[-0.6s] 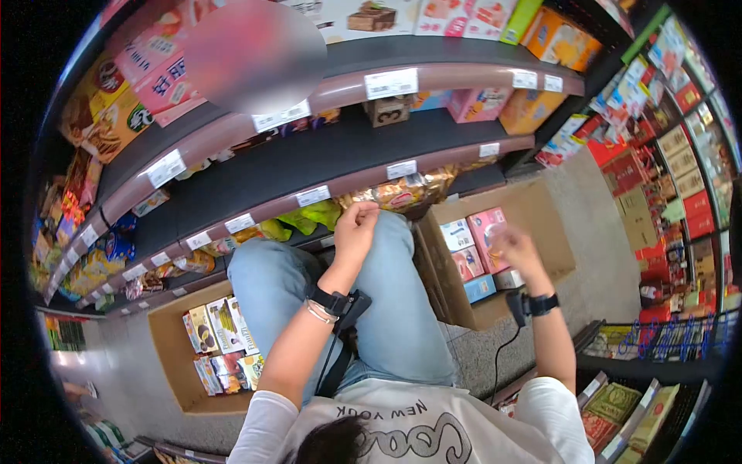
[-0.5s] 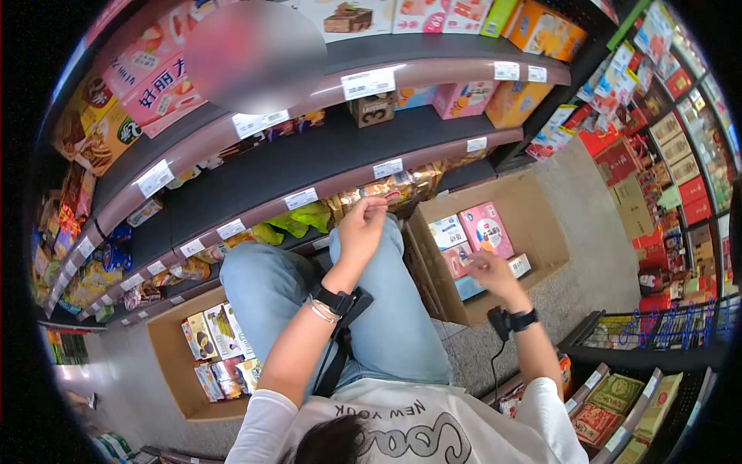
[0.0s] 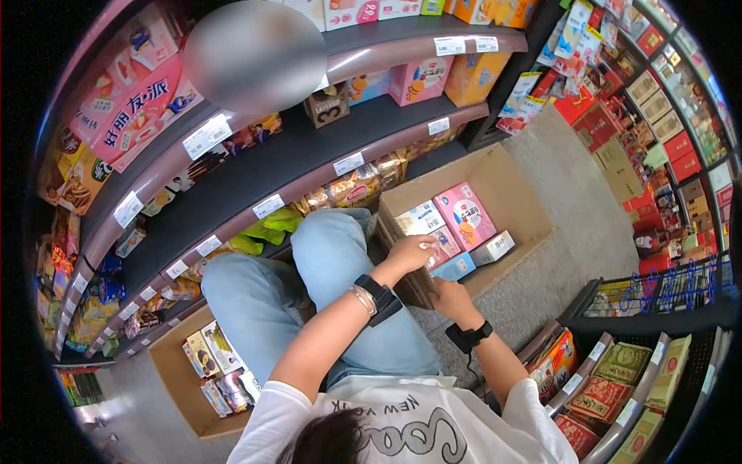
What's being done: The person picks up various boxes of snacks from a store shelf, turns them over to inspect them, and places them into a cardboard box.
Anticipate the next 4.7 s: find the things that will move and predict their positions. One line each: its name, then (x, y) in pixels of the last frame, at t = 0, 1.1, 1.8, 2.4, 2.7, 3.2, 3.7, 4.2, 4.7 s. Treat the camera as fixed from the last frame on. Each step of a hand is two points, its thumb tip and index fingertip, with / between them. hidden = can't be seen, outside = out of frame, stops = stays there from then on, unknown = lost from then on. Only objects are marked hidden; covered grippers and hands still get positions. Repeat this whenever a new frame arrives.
left hand: (436, 251)/(431, 242) (354, 223)/(359, 215) (204, 395)/(206, 388) (248, 369)/(254, 367) (254, 359)/(267, 361) (243, 357)/(250, 356) (247, 356)/(254, 354) (249, 353)/(256, 352) (238, 384)/(241, 386)
right hand: (431, 295)/(435, 283) (417, 295)/(411, 281) (149, 372)/(152, 374) (223, 337)/(226, 331) (223, 333)/(225, 322) (228, 328)/(230, 311) (226, 330)/(230, 310) (236, 326)/(239, 312) (233, 328)/(236, 321)

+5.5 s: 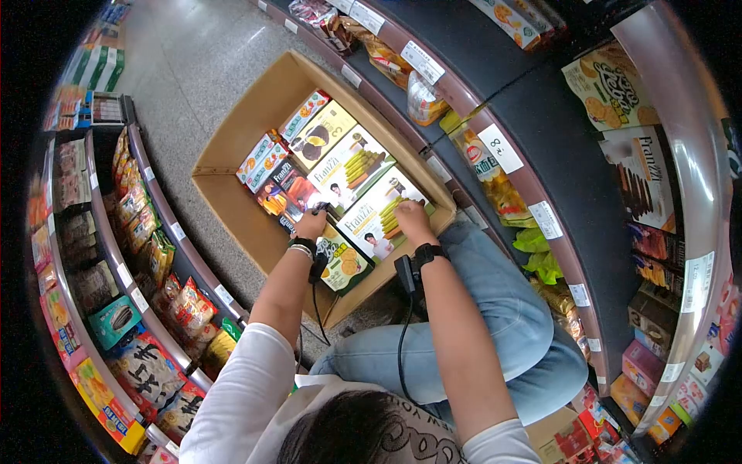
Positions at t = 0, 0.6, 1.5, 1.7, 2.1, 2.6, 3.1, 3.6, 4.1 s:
green and white cracker box: (341, 260) (339, 258) (338, 256) (338, 257) (338, 257) (329, 266) (327, 276) (357, 275) (343, 266)
left hand: (324, 213)/(315, 211) (321, 211)/(312, 217) (327, 209)/(315, 215) (327, 211)/(314, 215) (325, 223)/(309, 217) (319, 269)/(304, 240) (317, 305)/(305, 246) (307, 264)/(311, 224) (322, 251)/(300, 217)
right hand: (395, 209)/(398, 204) (393, 208)/(397, 206) (394, 207)/(399, 201) (391, 204)/(398, 200) (388, 204)/(394, 197) (376, 220)/(379, 214) (345, 297)/(354, 236) (392, 287)/(393, 237) (373, 292)/(387, 244)

